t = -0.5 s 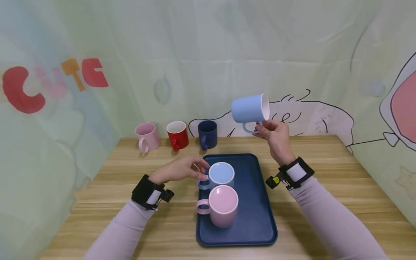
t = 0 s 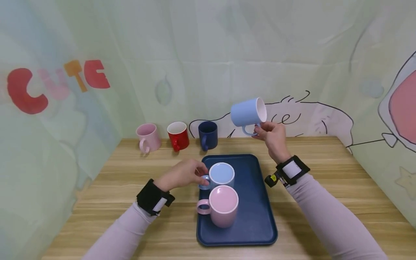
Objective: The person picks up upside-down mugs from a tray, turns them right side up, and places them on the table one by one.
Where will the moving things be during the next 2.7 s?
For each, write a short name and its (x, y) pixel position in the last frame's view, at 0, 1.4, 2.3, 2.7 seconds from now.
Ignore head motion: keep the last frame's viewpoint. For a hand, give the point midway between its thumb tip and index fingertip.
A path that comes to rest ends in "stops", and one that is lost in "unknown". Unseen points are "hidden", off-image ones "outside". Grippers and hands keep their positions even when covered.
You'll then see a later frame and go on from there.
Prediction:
light blue mug: (248, 113) (240, 133) stops
right hand: (247, 127) (240, 140) (233, 142) (230, 143)

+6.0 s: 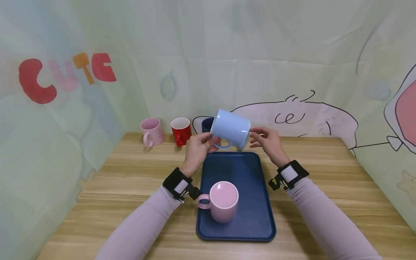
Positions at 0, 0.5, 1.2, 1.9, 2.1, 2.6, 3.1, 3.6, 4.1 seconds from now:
light blue mug: (231, 129) (225, 118) (227, 114) (230, 114) (229, 115) (229, 117) (233, 116) (243, 114) (254, 112)
left hand: (210, 136) (210, 132) (212, 128) (218, 131) (219, 132) (219, 135) (214, 149) (207, 174) (202, 196)
right hand: (242, 132) (233, 132) (224, 134) (229, 129) (230, 130) (231, 132) (234, 132) (242, 130) (253, 127)

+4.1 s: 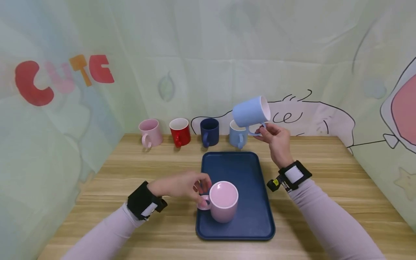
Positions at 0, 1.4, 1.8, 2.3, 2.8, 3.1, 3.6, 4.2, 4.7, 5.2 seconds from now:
light blue mug: (252, 112) (272, 117) (274, 121) (270, 128) (270, 133) stops
pink mug: (224, 201) (224, 201) (224, 201) (224, 201) (224, 201) (224, 201) (224, 201) (225, 201) (226, 200) (228, 188)
left hand: (201, 196) (202, 198) (201, 198) (201, 198) (201, 199) (202, 199) (201, 198) (201, 197) (205, 194) (206, 183)
right hand: (251, 127) (268, 131) (270, 133) (267, 137) (266, 140) stops

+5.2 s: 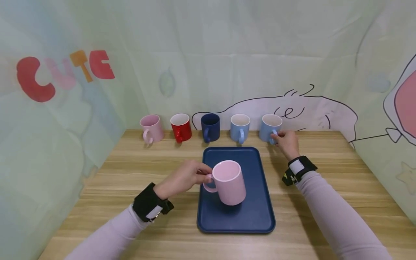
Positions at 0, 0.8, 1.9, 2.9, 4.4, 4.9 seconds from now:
pink mug: (229, 183) (234, 151) (232, 120) (234, 113) (232, 117) (239, 113)
left hand: (207, 179) (210, 154) (214, 133) (217, 127) (216, 137) (201, 149)
right hand: (264, 136) (268, 130) (239, 129) (230, 131) (235, 132) (242, 128)

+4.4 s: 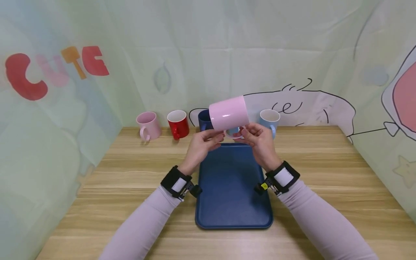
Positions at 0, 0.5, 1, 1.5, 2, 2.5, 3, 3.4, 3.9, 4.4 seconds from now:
pink mug: (229, 113) (236, 109) (248, 104) (270, 99) (293, 98) (303, 103) (305, 110) (303, 118) (299, 123) (295, 123)
left hand: (213, 134) (199, 146) (194, 157) stops
right hand: (232, 128) (239, 125) (251, 121) (270, 115) (289, 112) (299, 117) (300, 123) (297, 128) (296, 131) (292, 129)

